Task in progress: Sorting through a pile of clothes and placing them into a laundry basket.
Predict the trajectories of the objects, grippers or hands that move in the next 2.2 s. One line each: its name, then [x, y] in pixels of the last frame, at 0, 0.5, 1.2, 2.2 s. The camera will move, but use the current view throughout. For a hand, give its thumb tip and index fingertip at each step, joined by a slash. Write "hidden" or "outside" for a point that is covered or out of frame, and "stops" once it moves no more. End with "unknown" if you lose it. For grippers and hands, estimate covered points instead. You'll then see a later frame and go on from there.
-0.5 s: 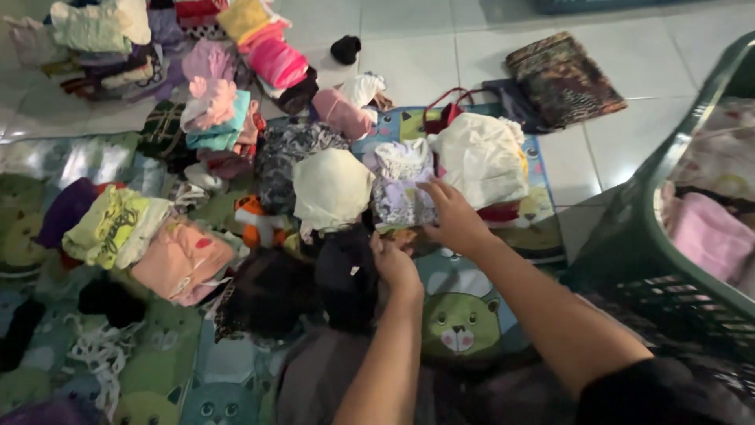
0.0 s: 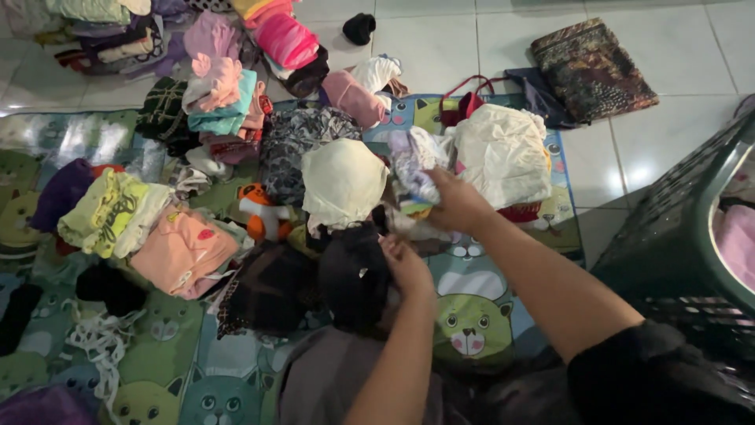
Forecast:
stack of folded clothes with lilac floral top: [416, 175] [468, 219] [727, 193] outside
left hand: [402, 243]/[395, 234] [421, 211]/[461, 206] [597, 169]/[619, 150] outside
right hand: [426, 213]/[430, 169] [489, 284]/[473, 212] outside outside

